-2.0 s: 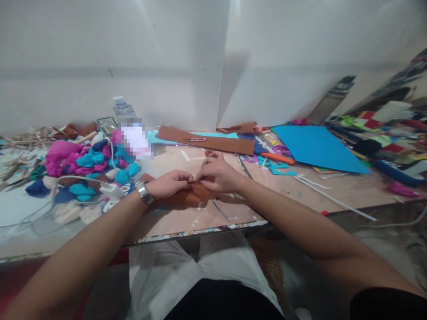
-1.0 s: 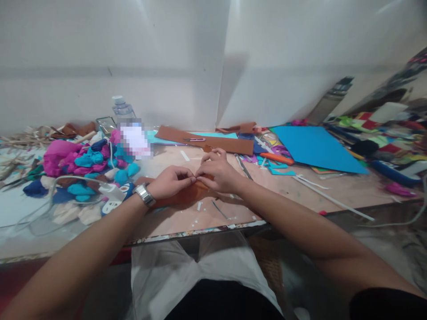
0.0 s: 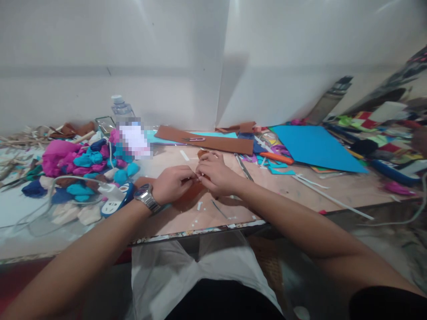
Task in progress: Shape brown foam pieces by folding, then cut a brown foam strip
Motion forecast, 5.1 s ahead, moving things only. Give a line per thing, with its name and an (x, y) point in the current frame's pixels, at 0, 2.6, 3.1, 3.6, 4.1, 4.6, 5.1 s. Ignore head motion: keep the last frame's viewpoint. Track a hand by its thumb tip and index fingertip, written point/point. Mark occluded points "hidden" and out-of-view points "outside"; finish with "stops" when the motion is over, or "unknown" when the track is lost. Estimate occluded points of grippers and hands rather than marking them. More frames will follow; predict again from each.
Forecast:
brown foam strip with folded edge: (192, 192) (186, 192) (186, 191) (204, 186) (194, 194) (190, 194) (188, 190)

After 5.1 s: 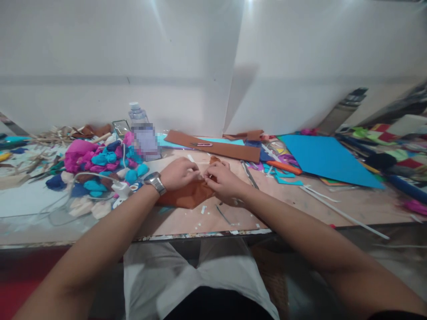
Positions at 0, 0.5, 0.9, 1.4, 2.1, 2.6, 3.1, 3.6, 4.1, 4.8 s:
brown foam strip with folded edge: (193, 193) (192, 193) (192, 193) (195, 196) (196, 197) (197, 195) (197, 193) (197, 196) (198, 195) (200, 186)
left hand: (198, 172)/(196, 175) (179, 159)/(175, 159) (190, 161)/(186, 165) (204, 183)/(197, 189) (206, 186)/(196, 193) (199, 187)/(197, 192) (193, 188)/(199, 190) (205, 186)/(200, 189) (202, 182)/(200, 187) (194, 178)/(191, 184)

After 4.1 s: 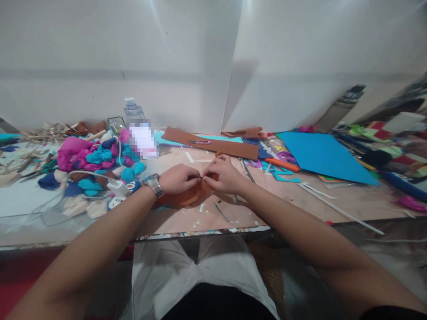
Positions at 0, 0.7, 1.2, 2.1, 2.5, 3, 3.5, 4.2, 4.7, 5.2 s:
brown foam strip with folded edge: (196, 193) (198, 184) (198, 182) (196, 194) (197, 193) (196, 193) (197, 191) stops
left hand: (201, 180)/(198, 186) (192, 176)/(189, 182) (184, 175)/(184, 177) (195, 184)/(195, 188) (195, 182)/(197, 188) (203, 178)/(198, 186) (203, 179)/(196, 186) (200, 178)/(201, 182) stops
right hand: (204, 178)/(204, 180) (210, 173)/(210, 175) (210, 171)/(210, 173) (203, 182)/(204, 183) (203, 181)/(203, 182) (202, 181)/(202, 182) (203, 178)/(203, 180) (206, 177)/(207, 180) stops

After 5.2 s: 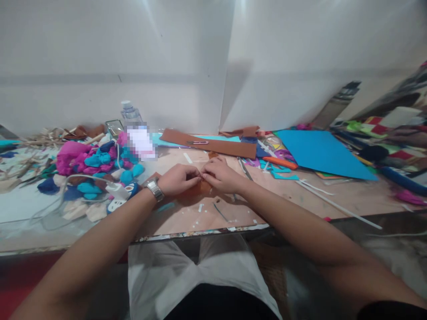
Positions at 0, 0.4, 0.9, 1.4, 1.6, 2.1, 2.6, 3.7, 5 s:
left hand: (199, 179)/(198, 184) (202, 180)/(196, 185) (204, 182)/(196, 188) (204, 184)/(195, 190) (203, 185)/(196, 191) (204, 183)/(198, 189) (204, 186)/(197, 192) (203, 185)/(195, 191) (195, 178)/(186, 185)
right hand: (203, 175)/(205, 181) (202, 177)/(207, 183) (201, 174)/(205, 184) (201, 181)/(208, 185) (203, 181)/(206, 185) (204, 182)/(206, 186) (207, 183)/(208, 187) (202, 183)/(203, 185) (214, 167)/(214, 168)

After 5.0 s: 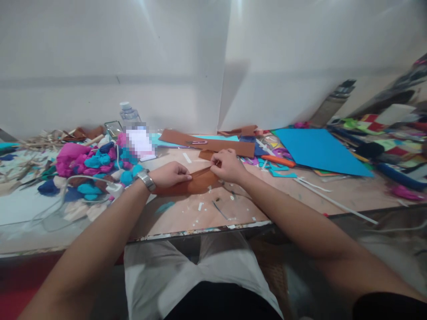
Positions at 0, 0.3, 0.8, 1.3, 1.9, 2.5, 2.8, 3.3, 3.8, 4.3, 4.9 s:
brown foam strip with folded edge: (197, 181) (197, 176) (196, 169) (192, 181) (195, 184) (194, 173) (195, 187) (190, 194) stops
left hand: (195, 177)/(185, 185) (188, 172)/(182, 177) (174, 161)/(177, 160) (182, 171)/(186, 174) (195, 177)/(187, 183) (182, 165)/(177, 172) (193, 180)/(190, 182) (200, 182)/(191, 188) (200, 180)/(192, 187) (198, 180)/(195, 186) (201, 176)/(195, 184)
right hand: (213, 166)/(213, 167) (217, 160)/(219, 163) (220, 156)/(220, 160) (211, 168)/(209, 169) (210, 171)/(209, 173) (215, 163)/(217, 166) (207, 174)/(207, 176) (200, 181)/(200, 182) stops

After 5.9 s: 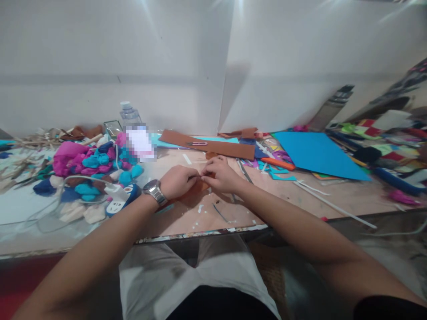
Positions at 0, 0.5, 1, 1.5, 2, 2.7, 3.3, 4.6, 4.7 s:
brown foam strip with folded edge: (191, 193) (194, 191) (192, 196) (191, 197) (190, 198) (188, 200) (185, 200) stops
left hand: (198, 177)/(196, 183) (201, 178)/(200, 182) (202, 180)/(197, 187) (203, 183)/(197, 189) (202, 184)/(197, 189) (201, 186)/(195, 191) (194, 187)/(195, 191) (201, 181)/(195, 188) (200, 181)/(195, 188)

